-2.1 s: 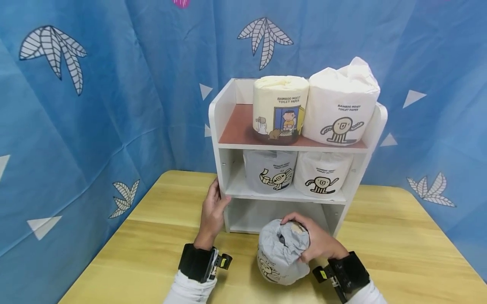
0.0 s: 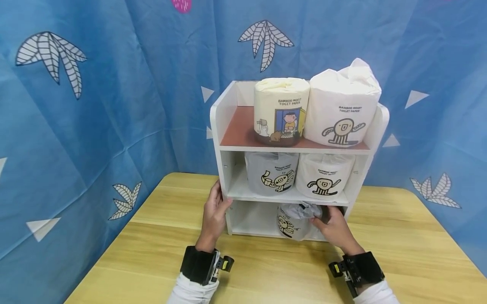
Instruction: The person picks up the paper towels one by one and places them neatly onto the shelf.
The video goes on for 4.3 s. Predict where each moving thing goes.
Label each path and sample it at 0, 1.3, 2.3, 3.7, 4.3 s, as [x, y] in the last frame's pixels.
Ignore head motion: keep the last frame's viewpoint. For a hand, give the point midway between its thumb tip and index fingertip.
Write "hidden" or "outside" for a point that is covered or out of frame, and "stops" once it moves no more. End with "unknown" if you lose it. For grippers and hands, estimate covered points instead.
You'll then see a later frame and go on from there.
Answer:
gray wrapped toilet paper roll: [297, 221] [303, 220] [318, 220] [314, 220] [314, 220]
right hand: [307, 206] [313, 215] [286, 207] [362, 197] [345, 199]

